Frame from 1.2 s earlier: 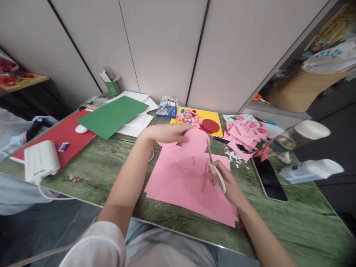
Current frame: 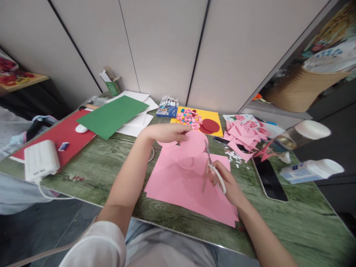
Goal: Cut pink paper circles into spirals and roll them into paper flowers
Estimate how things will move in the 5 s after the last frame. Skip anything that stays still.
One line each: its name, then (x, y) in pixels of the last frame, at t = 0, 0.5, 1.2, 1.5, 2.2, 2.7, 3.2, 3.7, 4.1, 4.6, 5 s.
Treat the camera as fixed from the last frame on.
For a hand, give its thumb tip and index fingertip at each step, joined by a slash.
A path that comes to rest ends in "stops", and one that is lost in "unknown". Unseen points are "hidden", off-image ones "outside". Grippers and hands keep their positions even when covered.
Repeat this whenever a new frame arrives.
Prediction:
left hand: (188, 139)/(184, 140) (192, 142)/(191, 138) (188, 143)/(190, 140) (187, 140)/(185, 138) (189, 142)/(193, 141) (188, 139)/(185, 140) (188, 142)/(193, 142) (187, 138)/(183, 139) (188, 143)/(190, 140) (186, 144)/(193, 141) (185, 140)/(183, 138)

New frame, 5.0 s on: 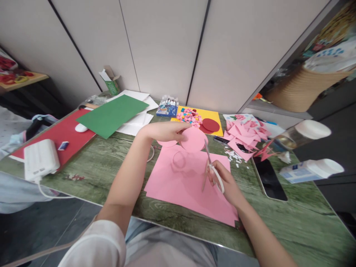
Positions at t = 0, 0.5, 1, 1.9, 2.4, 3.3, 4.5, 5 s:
left hand: (185, 139)/(183, 138) (187, 142)/(192, 142) (185, 139)/(183, 138) (186, 144)/(193, 141) (185, 141)/(183, 140) (187, 140)/(185, 141) (191, 136)/(186, 138) (189, 146)/(194, 144)

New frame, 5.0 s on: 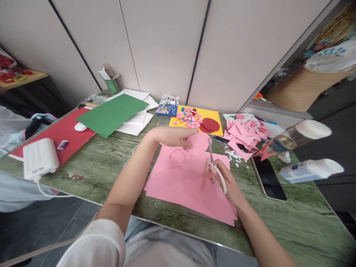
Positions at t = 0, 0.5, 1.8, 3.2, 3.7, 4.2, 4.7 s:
left hand: (189, 146)/(194, 143) (186, 142)/(188, 142) (185, 138)/(181, 138) (185, 141)/(185, 142) (185, 142)/(190, 143) (185, 138)/(181, 139) (188, 144)/(189, 147)

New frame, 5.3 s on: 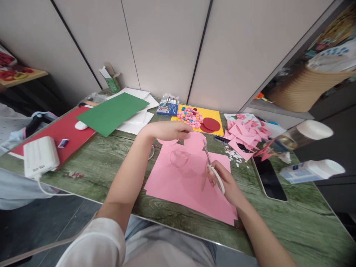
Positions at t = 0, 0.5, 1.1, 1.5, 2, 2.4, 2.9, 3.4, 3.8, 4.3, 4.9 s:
left hand: (189, 137)/(184, 139) (194, 145)/(198, 144) (190, 143)/(192, 142) (190, 142)/(191, 143) (189, 144)/(192, 144) (188, 141)/(187, 142) (192, 146)/(199, 143) (189, 144)/(196, 142) (187, 140)/(186, 141) (188, 144)/(189, 146) (189, 135)/(187, 138)

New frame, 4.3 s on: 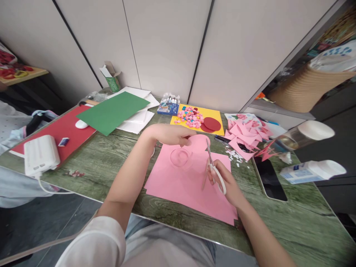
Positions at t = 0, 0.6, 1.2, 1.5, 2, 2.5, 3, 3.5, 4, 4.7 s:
pink paper circle with spiral strip: (199, 144) (195, 139) (200, 142) (199, 142) (195, 140) (200, 138) (199, 142) (198, 140) (199, 143) (205, 138)
left hand: (189, 144)/(190, 145) (190, 135)/(187, 138) (189, 144)/(197, 142) (188, 145)/(196, 143) (186, 141)/(185, 141) (192, 142)/(197, 141) (190, 143)/(195, 142) (190, 142)/(191, 143) (191, 143)/(192, 145) (200, 142)/(197, 140)

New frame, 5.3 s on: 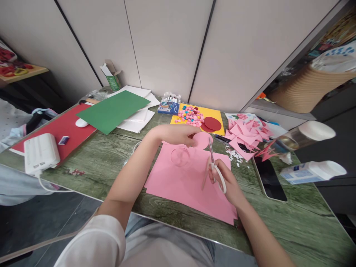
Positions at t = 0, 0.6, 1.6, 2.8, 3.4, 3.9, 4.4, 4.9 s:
left hand: (194, 144)/(200, 144) (192, 138)/(187, 138) (193, 143)/(185, 144) (194, 145)/(189, 146) (193, 140)/(186, 142) (194, 144)/(194, 147) (193, 139)/(187, 141) (198, 144)/(198, 148)

